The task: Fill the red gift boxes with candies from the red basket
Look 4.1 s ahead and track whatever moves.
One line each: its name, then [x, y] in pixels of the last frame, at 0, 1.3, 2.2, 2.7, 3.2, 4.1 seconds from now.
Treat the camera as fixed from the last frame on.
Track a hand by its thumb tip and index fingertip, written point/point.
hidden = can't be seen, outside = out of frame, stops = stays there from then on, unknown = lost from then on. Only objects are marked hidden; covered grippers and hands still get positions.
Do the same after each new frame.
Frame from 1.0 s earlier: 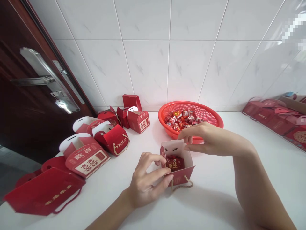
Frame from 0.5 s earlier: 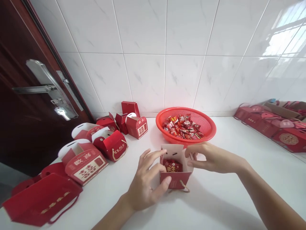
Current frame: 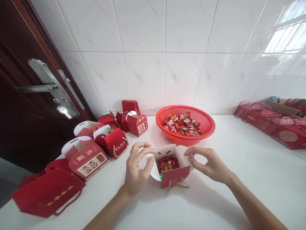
left hand: [150, 155]/[156, 155] [155, 154]/[153, 141] [162, 160]/[166, 155] [162, 164]/[170, 167] [163, 165]/[169, 171] [165, 170]/[170, 169]
right hand: [190, 157]/[186, 158] [180, 165]/[177, 138] [178, 160]/[178, 137] [178, 161]/[173, 145] stops

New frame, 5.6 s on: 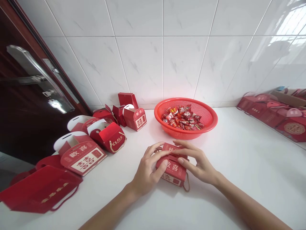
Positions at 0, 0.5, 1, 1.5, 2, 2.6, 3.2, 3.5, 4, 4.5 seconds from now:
red double-happiness gift box with tan rope handles: [172, 166] [170, 161] [168, 158] [169, 158] [171, 153] [170, 152] [177, 153] [179, 158] [181, 164] [193, 169]
left hand: [165, 160]/[170, 152] [162, 153]/[165, 149] [161, 151]/[162, 146] [162, 153]/[163, 144] [165, 152]/[163, 142] [158, 147]/[156, 152] [152, 140]/[150, 145] [163, 145]/[159, 146] [179, 135]/[181, 142] [202, 140]/[204, 146]
right hand: [179, 158]/[171, 152] [181, 152]/[176, 147] [184, 153]/[177, 140] [177, 154]/[172, 148] [179, 151]/[172, 143] [178, 151]/[173, 142] [177, 152]/[173, 140] [178, 152]/[175, 142] [184, 134]/[181, 133] [193, 136]/[189, 127]

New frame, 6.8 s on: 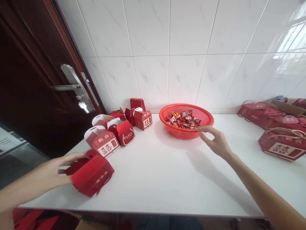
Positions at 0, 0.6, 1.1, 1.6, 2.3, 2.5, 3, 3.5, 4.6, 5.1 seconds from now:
red gift box with round gold emblem and red handles: [91, 173] [168, 154] [172, 153] [167, 151] [165, 148] [165, 149] [165, 150] [167, 148] [167, 145] [167, 145]
left hand: [82, 168]/[86, 157] [167, 141]/[168, 142] [174, 136]/[172, 146] [167, 147]/[171, 143] [166, 141]/[165, 130] [162, 141]/[159, 129] [158, 141]/[165, 147] [164, 158]/[165, 134] [149, 136]/[153, 135] [154, 140]/[158, 141]
right hand: [200, 133]/[197, 132] [185, 148]/[182, 137] [176, 157]/[177, 144] [185, 150]/[181, 146] [183, 149]/[178, 142] stops

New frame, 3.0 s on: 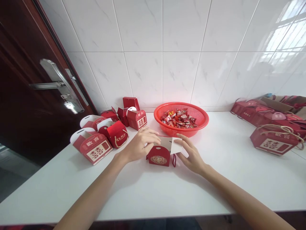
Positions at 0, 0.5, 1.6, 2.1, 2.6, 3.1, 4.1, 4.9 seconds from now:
red candy packet with white emblem: hidden hidden hidden hidden hidden [179, 115] [176, 114] [173, 114]
left hand: [152, 142]/[160, 148] [159, 159]/[160, 135] [143, 138]/[148, 137] [148, 141]/[153, 142] [148, 141]/[153, 143] [148, 139]/[152, 141] [175, 120]/[173, 114] [174, 119]/[171, 115]

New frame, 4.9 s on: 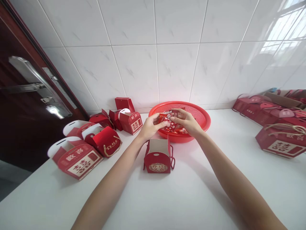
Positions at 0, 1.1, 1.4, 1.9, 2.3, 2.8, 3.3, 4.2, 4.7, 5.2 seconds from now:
red candy packet with white emblem: [170, 117] [167, 116] [169, 114] [166, 114] [175, 111] [167, 120] [167, 125] [168, 121] [173, 116] [175, 117]
red candy packet with white dots: [168, 126] [165, 126] [165, 125] [163, 125] [163, 124] [157, 119] [156, 123] [158, 126] [161, 122] [164, 123]
long dark red candy packet: [164, 115] [160, 115] [161, 115] [157, 114] [157, 114] [152, 112] [153, 115] [153, 112] [158, 109] [162, 111]
left hand: [171, 123]/[168, 117] [165, 118]/[163, 116] [165, 118]/[164, 115] [162, 117]/[161, 113] [159, 116]/[158, 113] [158, 114]/[154, 111] [156, 113]/[154, 114] [153, 112]/[151, 113] [148, 114]/[151, 113] [149, 118]/[149, 113]
right hand: [170, 117]/[169, 111] [171, 117]/[169, 115] [168, 115]/[171, 106] [163, 116]/[164, 113] [172, 111]/[174, 110] [163, 117]/[168, 119] [160, 125]/[162, 123] [161, 121]/[164, 119] [165, 118]/[166, 118] [169, 117]/[171, 118]

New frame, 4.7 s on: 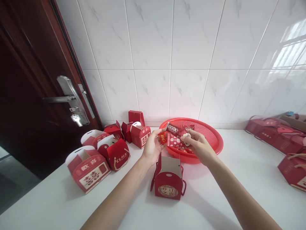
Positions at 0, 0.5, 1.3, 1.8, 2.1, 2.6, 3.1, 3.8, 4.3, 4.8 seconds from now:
red candy packet with white emblem: [187, 137] [189, 138] [202, 148] [202, 152] [199, 153] [196, 150] [194, 147] [189, 165] [191, 164] [186, 161]
red candy packet with white dots: [175, 142] [176, 142] [198, 175] [198, 180] [196, 180] [191, 175] [186, 169] [174, 154] [173, 175] [172, 187]
long dark red candy packet: [174, 129] [177, 131] [184, 153] [184, 157] [182, 157] [168, 161] [171, 180] hidden hidden hidden
small orange-red wrapped candy: [162, 139] [162, 138] [168, 152] hidden hidden hidden hidden hidden hidden hidden
left hand: [163, 132]/[165, 132] [162, 135]/[163, 131] [174, 148]/[176, 145] [175, 170]/[173, 167] [174, 160]/[182, 144] [168, 155]/[173, 156] unknown
right hand: [180, 138]/[180, 138] [183, 138]/[184, 138] [199, 158]/[200, 157] [199, 162]/[201, 162] [196, 163]/[198, 162] [192, 159]/[197, 159] [189, 154]/[196, 156] [186, 174]/[187, 174] [188, 174]/[191, 176] [184, 170]/[186, 168]

